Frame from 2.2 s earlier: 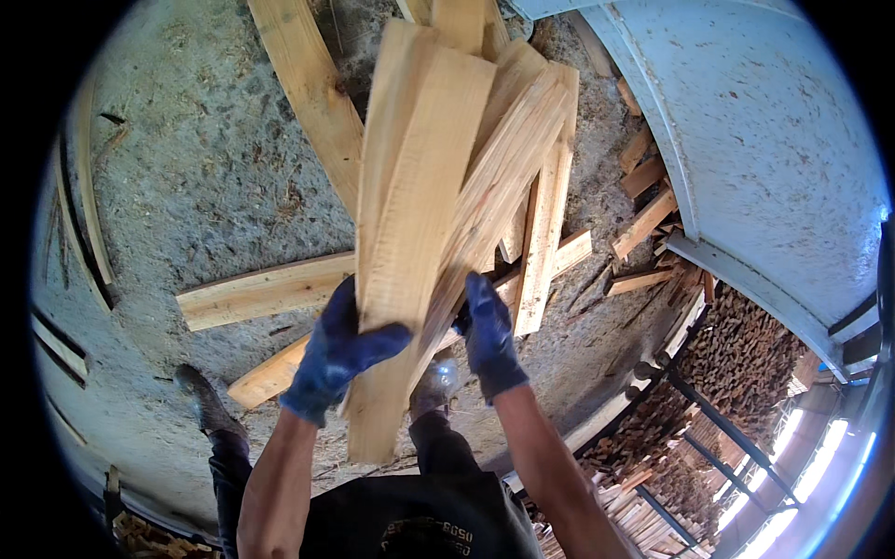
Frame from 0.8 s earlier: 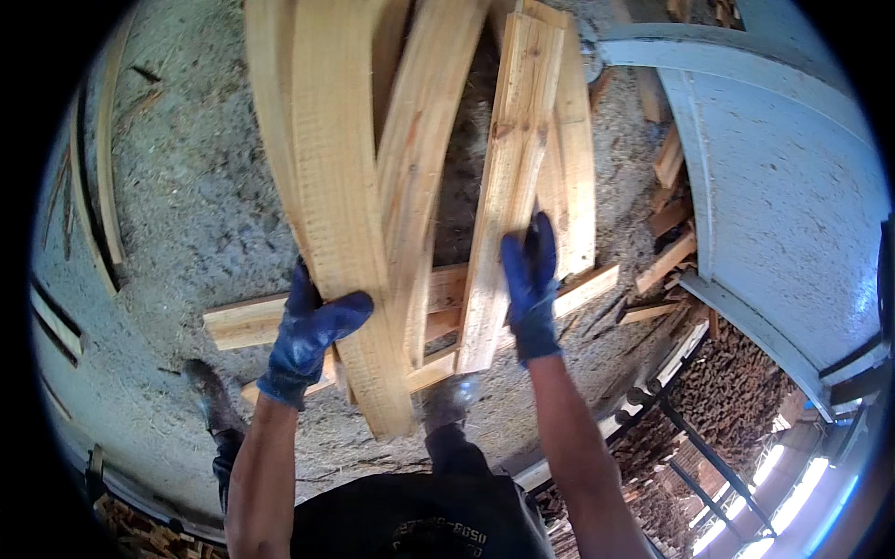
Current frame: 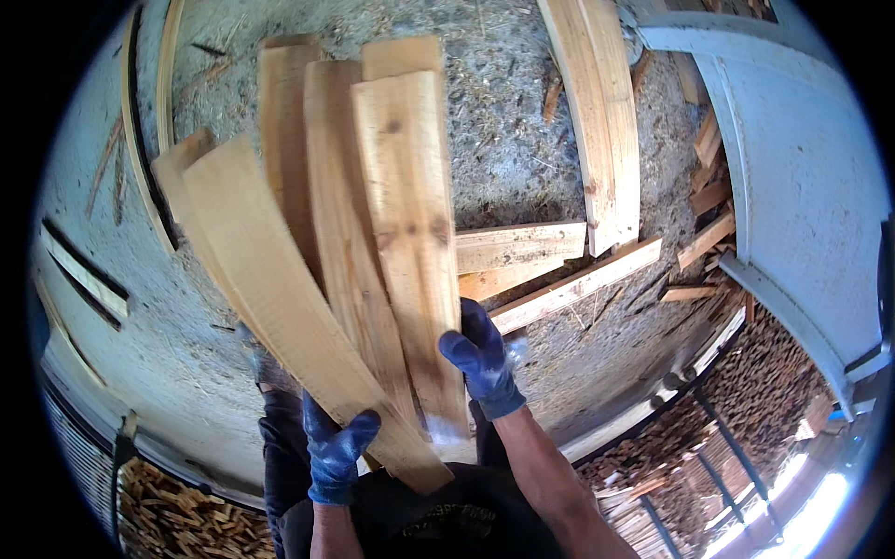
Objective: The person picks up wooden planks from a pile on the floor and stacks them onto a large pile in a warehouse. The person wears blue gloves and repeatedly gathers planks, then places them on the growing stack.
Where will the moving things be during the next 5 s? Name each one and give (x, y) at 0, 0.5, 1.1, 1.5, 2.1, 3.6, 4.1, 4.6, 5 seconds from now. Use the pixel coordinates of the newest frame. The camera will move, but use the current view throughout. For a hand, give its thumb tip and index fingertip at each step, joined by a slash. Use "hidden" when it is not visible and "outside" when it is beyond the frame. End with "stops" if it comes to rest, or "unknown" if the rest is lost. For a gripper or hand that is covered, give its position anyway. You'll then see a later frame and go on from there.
bundle of wooden planks: (350, 266) (445, 245) (426, 241) (427, 249) (447, 366) hidden hidden hidden hidden
knotty wooden planks: (413, 238) (476, 293) (461, 294) (468, 301) (521, 388) hidden hidden hidden hidden
left hand: (373, 420)/(333, 375) (357, 345)/(340, 264) (349, 322)/(337, 249) (350, 348)/(339, 285) (379, 437)/(400, 424) unknown
right hand: (443, 337)/(443, 303) (432, 341)/(434, 323) (422, 326)/(403, 312) (424, 337)/(411, 317) (534, 400)/(498, 383) unknown

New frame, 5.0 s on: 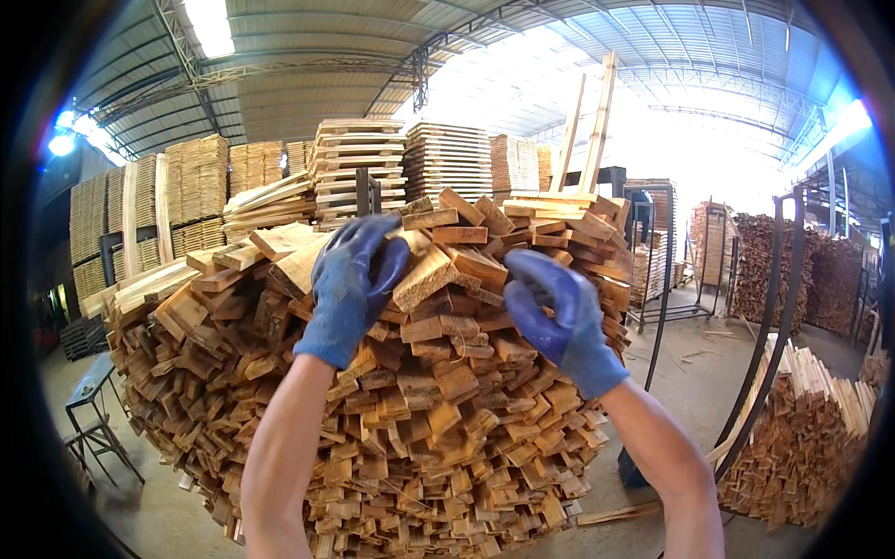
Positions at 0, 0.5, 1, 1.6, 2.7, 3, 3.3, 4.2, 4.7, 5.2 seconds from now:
bundle of wooden planks: (447, 252) (467, 255) (464, 245) hidden hidden hidden hidden hidden hidden hidden
left hand: (403, 245)/(400, 220) (440, 230)/(435, 196) (427, 268)/(416, 229) unknown
right hand: (511, 296)/(520, 251) (449, 240)/(452, 195) (510, 470)/(517, 434) unknown

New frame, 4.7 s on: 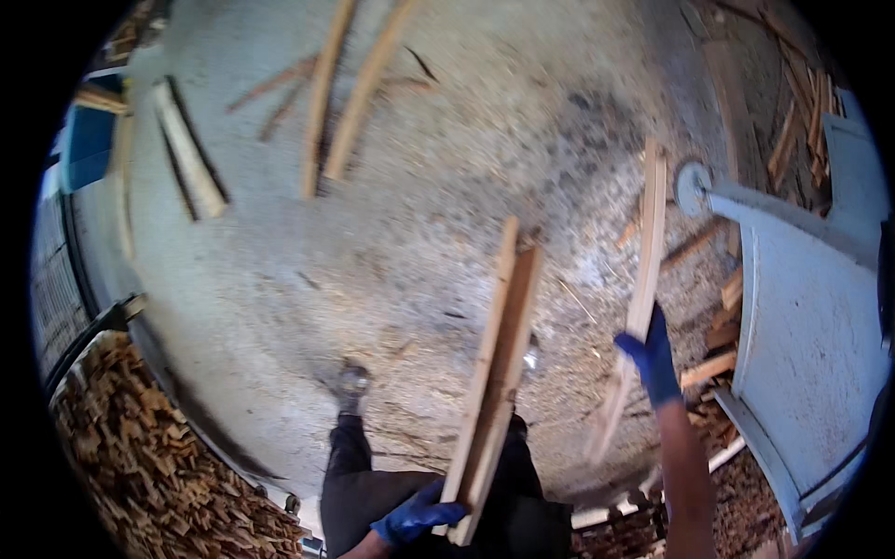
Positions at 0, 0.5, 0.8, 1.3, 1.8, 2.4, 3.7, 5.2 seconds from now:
narrow wooden plank: (482, 363) outside hidden hidden hidden hidden hidden hidden
narrow wooden plank: (506, 384) outside hidden hidden hidden hidden hidden hidden
pair of wooden planks: (639, 300) (445, 503) hidden hidden hidden hidden hidden hidden
left hand: (465, 510)/(472, 488) outside unknown
right hand: (620, 339)/(650, 299) outside/(431, 523) unknown

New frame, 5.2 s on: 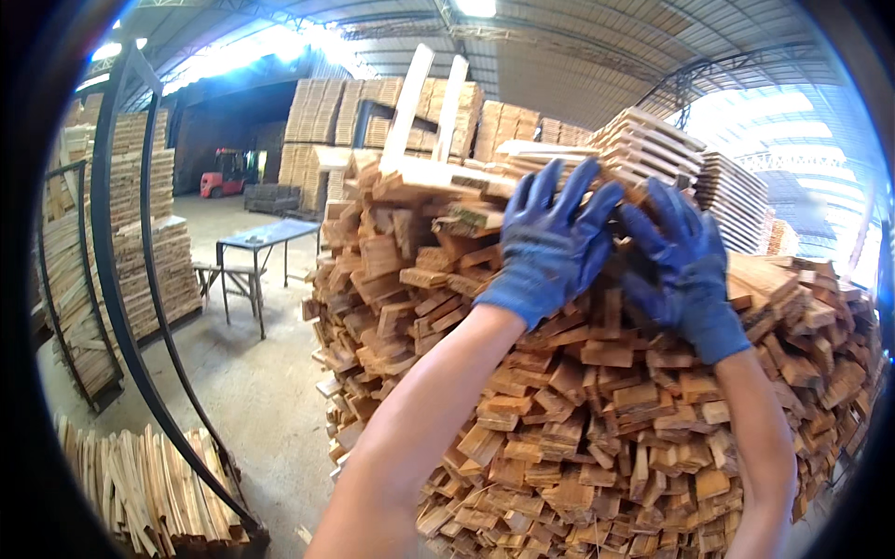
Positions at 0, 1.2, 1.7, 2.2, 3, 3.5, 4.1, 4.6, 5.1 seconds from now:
left hand: (610, 235)/(620, 187) (435, 200)/(443, 170) (393, 170)/(406, 154) (352, 224)/(367, 200) (398, 270)/(409, 234) (472, 251)/(477, 213) outside unknown
right hand: (630, 274)/(628, 206) (478, 243)/(489, 193) (359, 248)/(364, 221) (368, 272)/(382, 239) (420, 273)/(449, 236) (496, 266)/(524, 233) outside unknown

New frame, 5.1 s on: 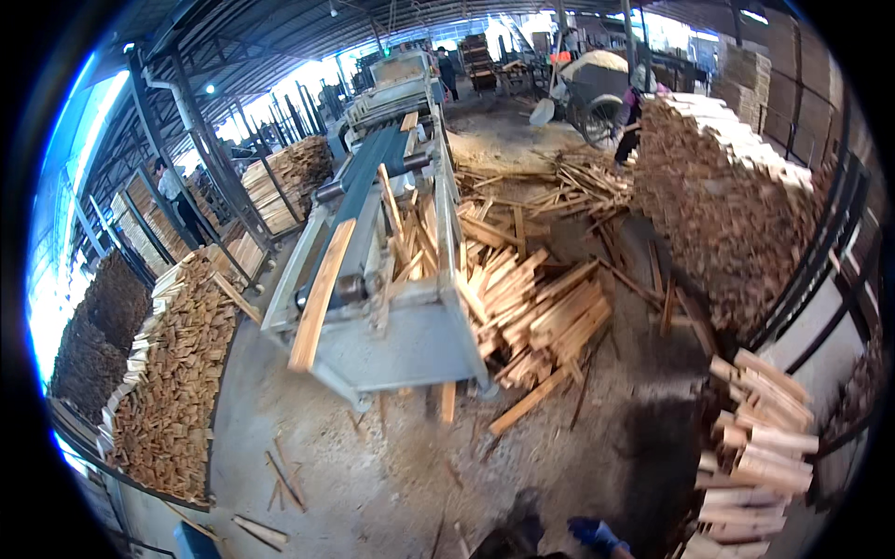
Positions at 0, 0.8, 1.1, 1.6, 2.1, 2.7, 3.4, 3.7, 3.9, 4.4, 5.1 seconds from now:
long wooden strip: hidden (388, 189) (388, 189) (375, 275) hidden hidden hidden hidden hidden hidden hidden
reddish wooden plank: hidden hidden hidden hidden (403, 166) (570, 240) (533, 258) (501, 228) stops
bunch of wide wooden planks: hidden hidden hidden hidden hidden (442, 265) (442, 265) (430, 259) (432, 252) (456, 250) (491, 248)
left hand: (439, 543)/(435, 540) (454, 272)/(430, 253) (453, 280)/(427, 267) (464, 273)/(437, 262) (453, 274)/(436, 262) (436, 268)/(420, 256) (419, 266)/(395, 265) (406, 261)/(382, 250) (402, 254)/(376, 253) (437, 271)/(436, 275) (416, 283)/(398, 280)
right hand: (571, 525)/(566, 523) (548, 251)/(544, 252) (402, 214)/(397, 214) (380, 266)/(377, 269) (406, 237)/(400, 233) (587, 277)/(586, 264) (544, 302)/(545, 291) (481, 279)/(481, 270) (433, 254)/(433, 252) (467, 269)/(462, 266) (480, 274)/(481, 265)

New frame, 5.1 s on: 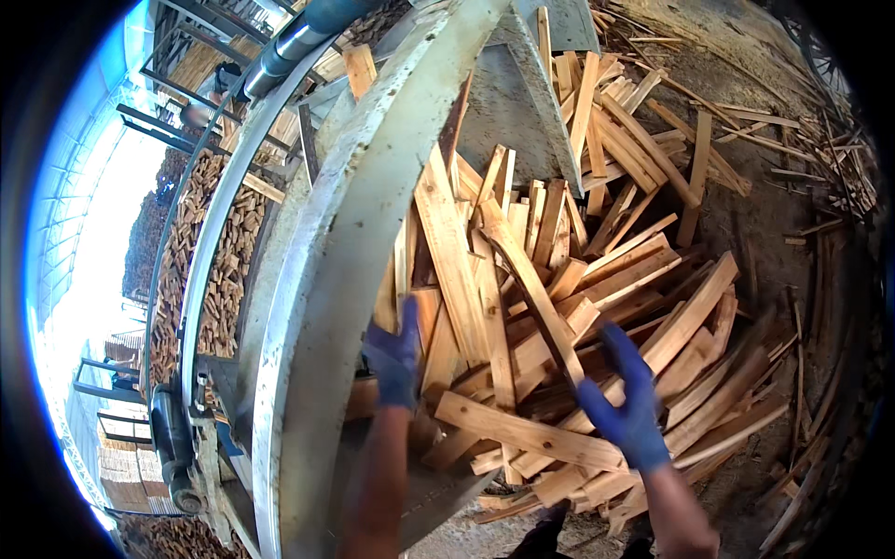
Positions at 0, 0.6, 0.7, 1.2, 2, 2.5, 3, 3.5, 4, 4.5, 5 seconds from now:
wide wooden plank: (452, 259) (479, 279) (540, 269) (648, 402) hidden hidden hidden hidden hidden hidden hidden
bunch of wooden slats: (403, 266) (425, 298) (478, 265) (529, 379) hidden hidden hidden hidden hidden hidden hidden
bunch of wooden offcuts: hidden hidden hidden (450, 229) (444, 230) (607, 338) (607, 338) hidden hidden hidden hidden
pale wooden plank: hidden hidden hidden hidden hidden hidden (391, 184) (445, 211) (555, 313) (627, 336) (627, 336)
flat wooden plank: hidden hidden hidden hidden hidden hidden hidden hidden (653, 374) (623, 405) (649, 450)
left hand: (424, 320)/(389, 292) (405, 300)/(385, 285) (469, 325)/(448, 300) (454, 297)/(423, 270) (440, 319)/(424, 299) (625, 345)/(617, 286) (431, 223)/(395, 206) (464, 304)/(450, 285) (456, 442)/(448, 432) (570, 415)/(585, 369) (584, 484)/(598, 495)
right hand: (584, 383)/(611, 333) (460, 305)/(471, 272) (527, 341)/(533, 315) (649, 430)/(667, 401) (527, 354)/(525, 327) (689, 397)/(680, 386) (563, 409)/(581, 378) (548, 396)/(565, 369) (662, 481)/(684, 447) (674, 434)/(679, 390) (718, 508)/(723, 505)

